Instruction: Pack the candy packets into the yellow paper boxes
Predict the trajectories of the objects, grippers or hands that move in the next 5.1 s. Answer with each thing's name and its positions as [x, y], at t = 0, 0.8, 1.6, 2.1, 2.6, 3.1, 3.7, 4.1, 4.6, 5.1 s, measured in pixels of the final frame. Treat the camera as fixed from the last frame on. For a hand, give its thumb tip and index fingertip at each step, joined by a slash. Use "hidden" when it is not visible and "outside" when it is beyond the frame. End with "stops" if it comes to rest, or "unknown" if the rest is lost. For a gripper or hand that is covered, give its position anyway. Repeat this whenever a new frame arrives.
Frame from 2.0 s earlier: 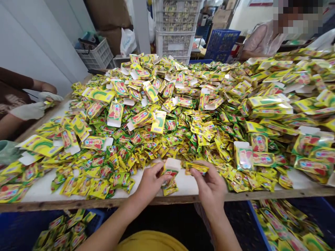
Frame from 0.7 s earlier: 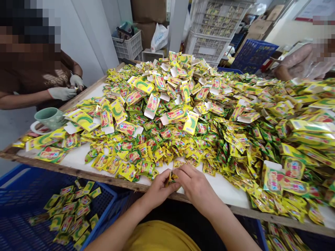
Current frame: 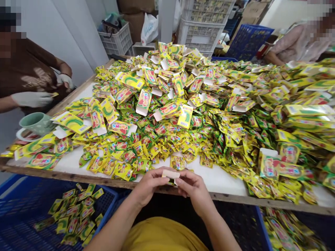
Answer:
yellow paper box: [171, 178] [169, 177] [174, 179] [30, 229] hidden hidden hidden hidden hidden hidden
yellow paper box: [167, 110] [167, 110] [167, 110] [167, 110] [167, 110] [169, 110] [174, 173] [180, 170] [183, 176] [186, 177]
yellow candy packets: [178, 163] [178, 163] [178, 163] [173, 161] [152, 169] [215, 171] [188, 171] [195, 156] [193, 162] [190, 168]
left hand: [170, 178]/[176, 172] [171, 170]/[173, 168] [162, 188]/[171, 179] [51, 210]/[50, 210] [149, 170]/[145, 167] [172, 118]/[167, 106] [178, 188]/[184, 158] [177, 175]/[187, 151] [187, 175]/[185, 171] [185, 175]/[186, 172]
right hand: [176, 177]/[175, 176] [175, 171]/[173, 169] [184, 178]/[178, 171] [169, 165]/[174, 160] [151, 167]/[156, 164] [214, 175]/[209, 169] [184, 172]/[182, 168] [190, 160]/[188, 155] [192, 165]/[188, 161] [197, 172]/[191, 172]

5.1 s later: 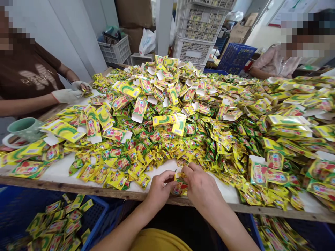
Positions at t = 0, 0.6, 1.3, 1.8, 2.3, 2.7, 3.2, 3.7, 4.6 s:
left hand: [178, 183]/[180, 180] [179, 185]/[177, 179] [184, 189]/[184, 181] [181, 190]/[184, 183] [181, 193]/[183, 186] [178, 188]/[181, 177] [177, 187]/[181, 182] [173, 190]/[182, 184] [97, 202]/[101, 192]
right hand: [190, 179]/[184, 179] [184, 174]/[179, 177] [181, 187]/[177, 186] [180, 183]/[177, 177] [179, 184]/[178, 180] [184, 182]/[181, 180] [183, 186]/[181, 182] [186, 188]/[182, 182] [183, 183]/[184, 182]

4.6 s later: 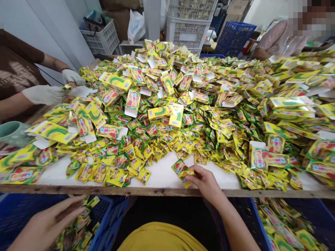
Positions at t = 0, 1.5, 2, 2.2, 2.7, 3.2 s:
yellow paper box: [176, 115] [175, 177] [171, 178] stops
yellow candy packet: [188, 178] [179, 173] hidden hidden hidden hidden
left hand: [97, 202]/[102, 192] [179, 178]/[178, 175] [171, 174]/[174, 173] [172, 175]/[176, 169] [170, 166]/[172, 163] [171, 177]/[175, 170]
right hand: [185, 175]/[186, 174] [185, 174]/[174, 173] [182, 170]/[179, 169] [176, 173]/[175, 172] [174, 166]/[173, 165] [177, 176]/[172, 173]

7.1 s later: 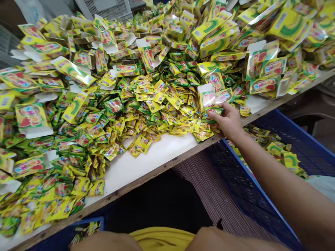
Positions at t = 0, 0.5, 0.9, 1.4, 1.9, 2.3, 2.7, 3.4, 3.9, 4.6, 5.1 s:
yellow paper box: [75, 107] [75, 107] [75, 107] [74, 109] [120, 164] [117, 172] [111, 178] [102, 184] [103, 180] [106, 181] hidden
green candy packets: [214, 112] [213, 113] [216, 112] [173, 135] [120, 143] [116, 159] [108, 167] hidden hidden hidden hidden
right hand: [208, 113]/[211, 108] [207, 112]/[210, 108] [208, 111]/[213, 108] [169, 136]/[174, 129] [120, 147]/[123, 139] [119, 160]/[112, 165] [108, 164]/[105, 171] [102, 182]/[103, 184] [100, 171]/[103, 167] [117, 175]/[107, 176] [71, 142]/[75, 137]

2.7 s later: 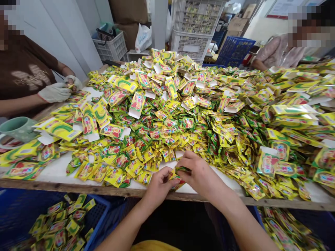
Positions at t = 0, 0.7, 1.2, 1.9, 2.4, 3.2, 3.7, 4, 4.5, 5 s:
yellow paper box: [175, 181] [167, 181] [172, 178] [173, 180] hidden hidden hidden hidden hidden hidden
yellow paper box: [137, 105] [137, 105] [137, 105] [137, 105] [137, 105] [137, 105] [136, 102] [153, 174] [167, 181] [176, 175]
green candy packets: hidden hidden hidden hidden [152, 134] [189, 165] [185, 176] [193, 177] [184, 166] [184, 163]
left hand: [181, 178]/[177, 178] [177, 182]/[178, 178] [171, 171]/[172, 165] [174, 183]/[178, 176] unknown
right hand: [182, 168]/[180, 173] [173, 180]/[171, 182] [177, 170]/[173, 168] [183, 181]/[177, 177] [152, 132]/[157, 130] [192, 164]/[192, 162] [186, 173]/[185, 171] [194, 175]/[192, 171] [185, 164]/[186, 158] [190, 165]/[185, 159]

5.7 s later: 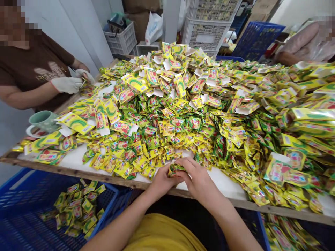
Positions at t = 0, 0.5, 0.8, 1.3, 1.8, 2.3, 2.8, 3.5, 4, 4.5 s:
green and yellow candy packets: hidden hidden hidden hidden hidden hidden hidden [183, 171] [191, 172] [178, 171]
left hand: [185, 178]/[182, 170] [182, 179]/[180, 166] [181, 180]/[180, 171] [171, 179]/[177, 171] [173, 165]/[174, 162] [178, 164]/[179, 165] [178, 178]/[183, 172] [173, 172]/[170, 169] [186, 167]/[183, 167] [177, 172]/[176, 169]
right hand: [179, 170]/[172, 165] [175, 179]/[173, 171] [175, 180]/[174, 178] [184, 176]/[182, 173] [179, 167]/[177, 164] [181, 166]/[180, 166] [186, 175]/[182, 171] [186, 170]/[188, 168] [194, 168]/[195, 171] [183, 168]/[181, 167]

